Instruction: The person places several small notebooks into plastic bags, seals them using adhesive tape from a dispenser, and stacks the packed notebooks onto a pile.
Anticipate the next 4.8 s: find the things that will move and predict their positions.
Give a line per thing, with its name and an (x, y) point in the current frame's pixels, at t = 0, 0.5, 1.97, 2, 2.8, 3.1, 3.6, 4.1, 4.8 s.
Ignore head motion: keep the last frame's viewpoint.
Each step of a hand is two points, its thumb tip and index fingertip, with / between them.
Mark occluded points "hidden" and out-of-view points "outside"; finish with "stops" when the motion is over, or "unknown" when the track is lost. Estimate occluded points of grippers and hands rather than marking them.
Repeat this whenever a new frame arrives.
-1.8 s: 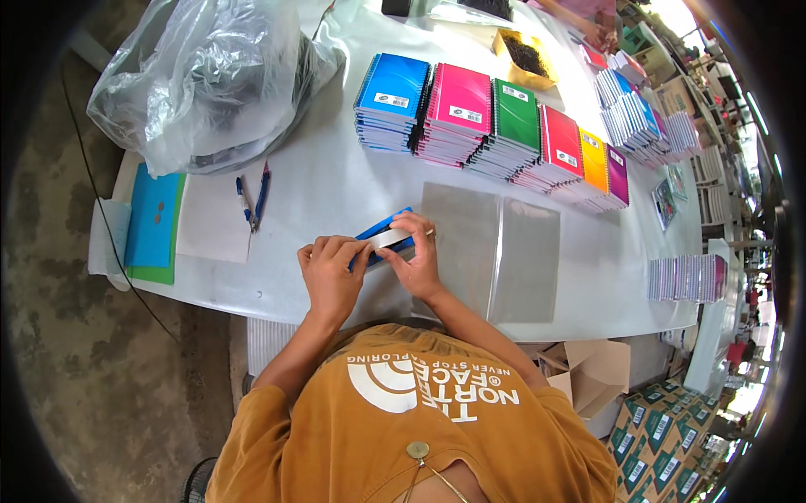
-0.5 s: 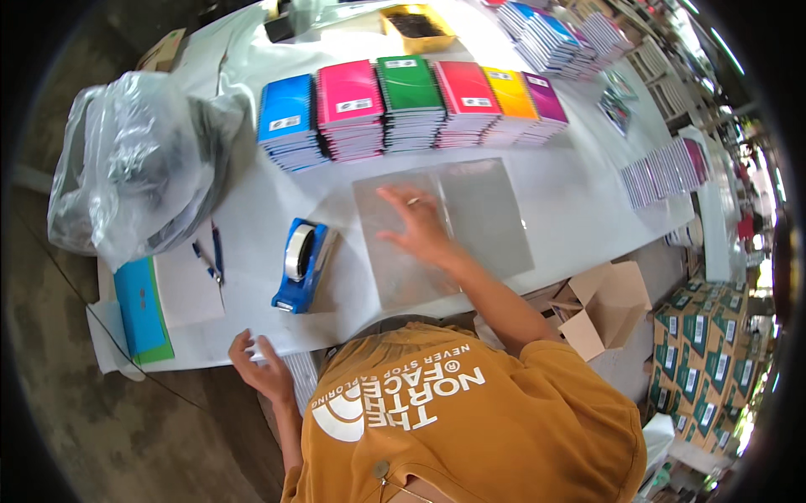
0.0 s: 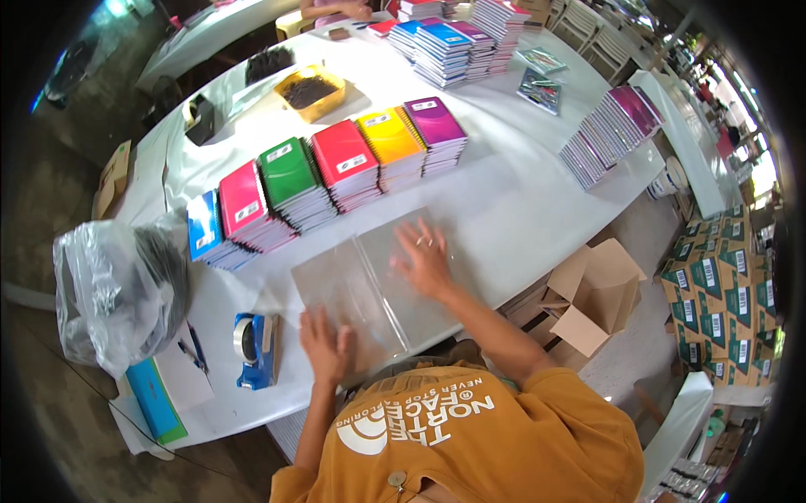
blue tape dispenser: (257, 350) (241, 356) stops
bundle of assorted spiral notebooks: (435, 121) (445, 113) (447, 222) (432, 227) (433, 199) (429, 214) (472, 287) (433, 419) (466, 405)
left hand: (343, 329)/(317, 307) (264, 315)/(246, 310) (431, 237)/(446, 231) (443, 247)/(458, 242) (380, 216)/(342, 197) (291, 197)/(284, 180) (282, 176)/(273, 166) (421, 460)/(429, 446) (408, 394)/(423, 381)
right hand: (392, 260)/(398, 228) (451, 123)/(453, 116) (455, 211)/(421, 221) (454, 209)/(416, 224) (431, 207)/(425, 196) (432, 218)/(421, 211) (473, 289)/(465, 270) (464, 414)/(446, 385) (484, 397)/(476, 381)

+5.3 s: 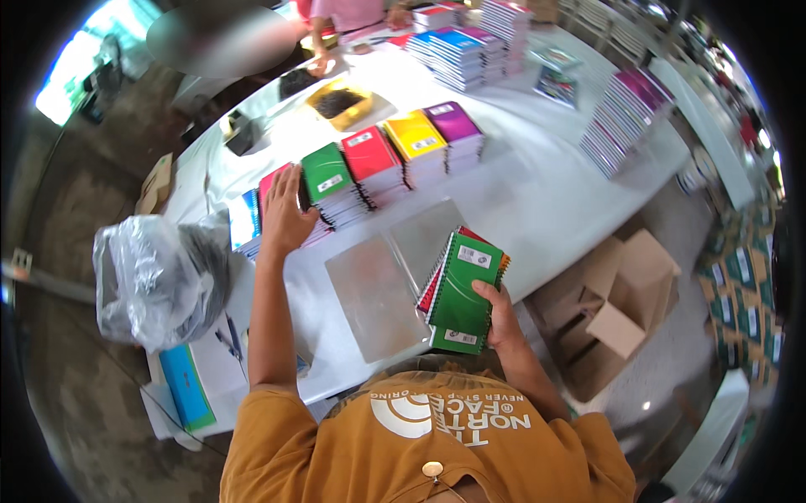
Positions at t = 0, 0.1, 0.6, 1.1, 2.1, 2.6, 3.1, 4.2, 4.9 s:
bundle of assorted spiral notebooks: (463, 288) (459, 280) (417, 255) (412, 251) (416, 267) (413, 265) (391, 280) (424, 311) (402, 311)
left hand: (308, 207)/(296, 164) (289, 220)/(273, 185) (273, 217)/(269, 207) (339, 247)/(344, 220) (245, 240)/(237, 229) (303, 266)/(290, 241) (350, 278)/(335, 228) (430, 335)/(399, 292) (421, 348)/(423, 325)
right hand: (478, 285)/(465, 270) (472, 271)/(458, 258) (427, 242)/(411, 240) (433, 226)/(412, 228) (428, 253)/(411, 249) (425, 241)/(408, 245) (411, 275)/(395, 245) (417, 332)/(420, 279) (432, 301)/(410, 283)

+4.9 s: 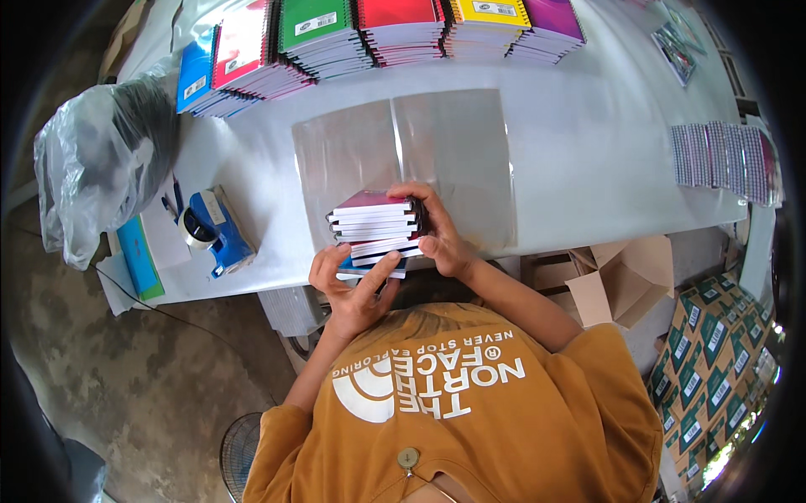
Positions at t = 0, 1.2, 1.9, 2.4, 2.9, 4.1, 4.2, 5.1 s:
bundle of assorted spiral notebooks: (375, 230) (374, 231) (378, 225) (376, 226) (370, 222) (388, 223) (390, 219) (392, 162)
left hand: (387, 275)/(397, 261) (378, 262)/(313, 183) (398, 244)/(351, 192) (377, 241)/(364, 216) (369, 264)/(368, 228) (391, 236)/(380, 191) (382, 235)/(376, 198) (394, 189)/(358, 168)
right hand: (419, 243)/(398, 194) (386, 266)/(402, 184) (380, 253)/(398, 186) (387, 273)/(399, 182) (403, 285)/(402, 179) (392, 236)/(405, 181) (398, 231)/(409, 180) (401, 168)/(441, 170)

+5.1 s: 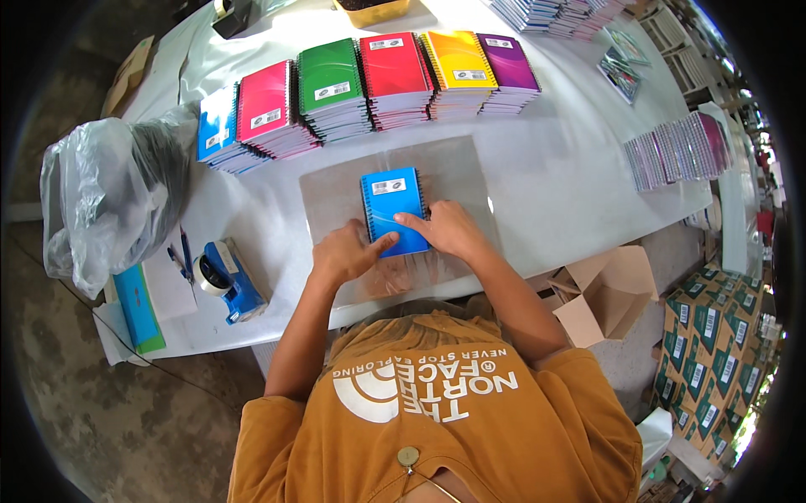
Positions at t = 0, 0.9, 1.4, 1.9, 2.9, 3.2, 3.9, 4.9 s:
right hand: (399, 219)/(432, 220) (460, 208)/(475, 186) (448, 204)/(462, 179) (446, 205)/(455, 181) (459, 210)/(461, 210) (444, 203)/(455, 209) (398, 232)/(410, 232) (395, 233)/(405, 234)

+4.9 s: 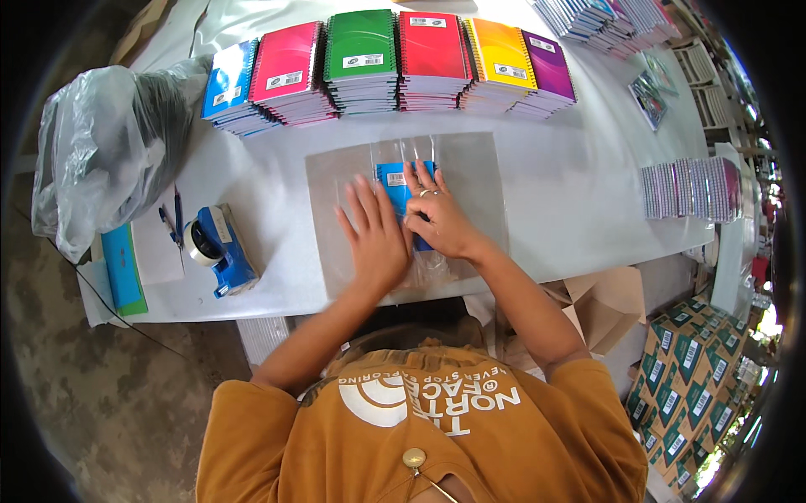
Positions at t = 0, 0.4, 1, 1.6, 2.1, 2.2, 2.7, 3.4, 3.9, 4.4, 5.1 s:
bundle of assorted spiral notebooks: (405, 206) (405, 206) (405, 206) (405, 206) (405, 206) (405, 206) (405, 206) (405, 206) (405, 206) (400, 204) (382, 189)
clear plastic wrapping sheet: (408, 211) (404, 215) (404, 221) (404, 221) (404, 221) (404, 221) (404, 221) (404, 221) (404, 221) (401, 214) (381, 196)
left hand: (410, 231)/(383, 191) (406, 292)/(406, 287) (229, 218)/(217, 219) (224, 253)/(230, 251) (251, 272)/(240, 252) (254, 275)/(247, 258) (219, 263)/(228, 257) (250, 251)/(259, 250) (404, 205)/(387, 216) (354, 185)/(333, 160) (357, 211)/(349, 182)
right hand: (405, 220)/(414, 222) (412, 229)/(415, 232) (411, 230)/(398, 177) (412, 230)/(401, 178) unknown

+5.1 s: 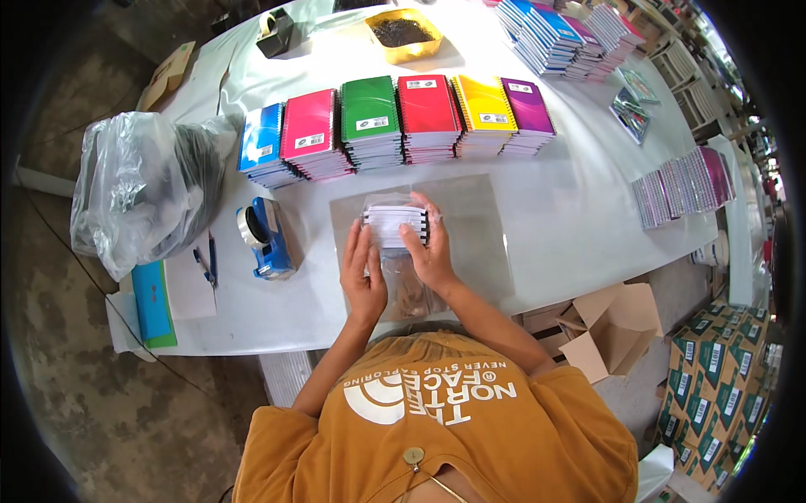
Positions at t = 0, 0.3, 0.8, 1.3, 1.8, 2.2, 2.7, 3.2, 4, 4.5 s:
bundle of assorted spiral notebooks: (395, 231) (390, 229) (394, 225) (391, 228) (388, 226) (389, 226) (390, 229) (368, 230) (380, 233) (375, 225)
clear plastic wrapping sheet: (395, 236) (390, 234) (394, 231) (391, 235) (390, 234) (391, 235) (391, 235) (372, 230) (380, 234) (375, 225)
left hand: (376, 251)/(368, 227) (415, 265)/(386, 224) (395, 206)/(381, 172) (331, 247)/(323, 231) (262, 254)/(273, 262) (230, 283)/(239, 283) (390, 241)/(396, 270) (396, 275)/(398, 263) (383, 261)/(352, 217) (360, 244)/(349, 222)
right hand: (402, 231)/(414, 197) (400, 238)/(426, 199) (400, 251)/(386, 231) (408, 245)/(396, 233) (406, 244)/(397, 238) (409, 245)/(396, 241) (405, 251)/(391, 232) (375, 246)/(378, 169) (383, 263)/(393, 198) (381, 216)/(394, 188)

